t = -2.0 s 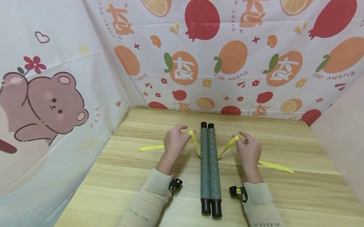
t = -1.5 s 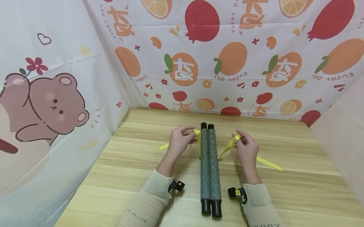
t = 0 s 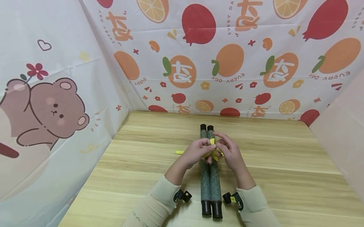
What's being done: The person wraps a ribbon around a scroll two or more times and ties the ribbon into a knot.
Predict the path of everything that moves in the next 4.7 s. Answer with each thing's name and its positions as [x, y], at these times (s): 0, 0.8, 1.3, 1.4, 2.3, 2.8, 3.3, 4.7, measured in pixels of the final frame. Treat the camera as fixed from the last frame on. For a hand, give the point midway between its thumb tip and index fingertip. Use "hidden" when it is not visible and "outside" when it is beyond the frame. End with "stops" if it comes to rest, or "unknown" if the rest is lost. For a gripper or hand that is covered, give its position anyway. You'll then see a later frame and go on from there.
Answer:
yellow ribbon: [213, 149] [210, 149] [206, 147] [206, 147] [216, 148] [216, 148] [214, 150] [211, 142]
left hand: [206, 149] [200, 143] [199, 140] [200, 140] [209, 151] [206, 146] [205, 144] [197, 137]
right hand: [206, 139] [206, 145] [197, 161] [197, 162] [210, 153] [206, 145] [204, 144] [216, 136]

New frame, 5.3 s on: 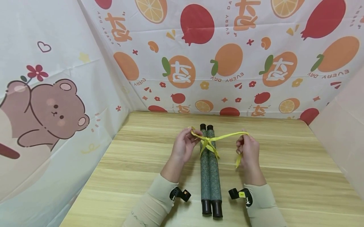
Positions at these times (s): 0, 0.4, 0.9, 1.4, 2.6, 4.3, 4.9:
yellow ribbon: [208, 141] [212, 139] [210, 146] [209, 153] stops
left hand: [184, 130] [170, 120] [145, 130] [129, 138] [123, 139] [88, 134] [135, 127]
right hand: [232, 135] [238, 125] [247, 138] [252, 145] [260, 151] [303, 148] [257, 137]

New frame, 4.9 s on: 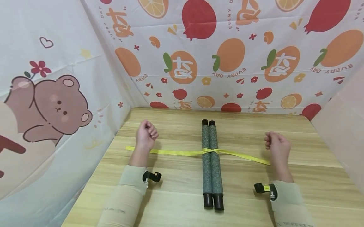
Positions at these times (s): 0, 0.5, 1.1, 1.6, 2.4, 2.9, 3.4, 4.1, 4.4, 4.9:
left hand: [138, 123] [184, 138] [193, 154] [194, 151] [194, 145] [196, 145] [197, 145] [198, 149] stops
right hand: [259, 133] [222, 141] [210, 151] [210, 151] [211, 151] [218, 153] [256, 147] [211, 130] [190, 126] [171, 126]

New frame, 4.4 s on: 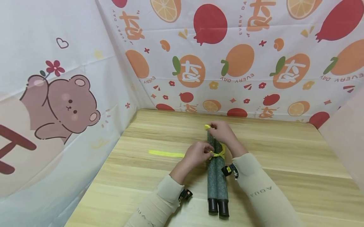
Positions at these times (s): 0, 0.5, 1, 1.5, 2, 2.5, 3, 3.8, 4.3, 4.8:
yellow ribbon: [217, 154] [215, 155] [215, 154] [213, 153] [209, 150] [209, 150] [204, 153] [206, 155] [208, 157] [210, 157]
left hand: [204, 153] [204, 153] [202, 151] [200, 147] [200, 143] [201, 142] [185, 142] [178, 148] [202, 180] [219, 206]
right hand: [197, 129] [178, 129] [189, 133] [199, 144] [198, 151] [200, 151] [200, 154] [202, 152] stops

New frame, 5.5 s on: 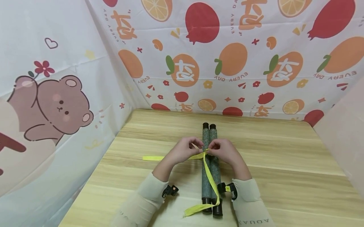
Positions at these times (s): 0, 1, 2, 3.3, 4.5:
left hand: [194, 150] [200, 152] [199, 152] stops
right hand: [198, 152] [199, 148] [198, 170] [204, 154] [201, 151]

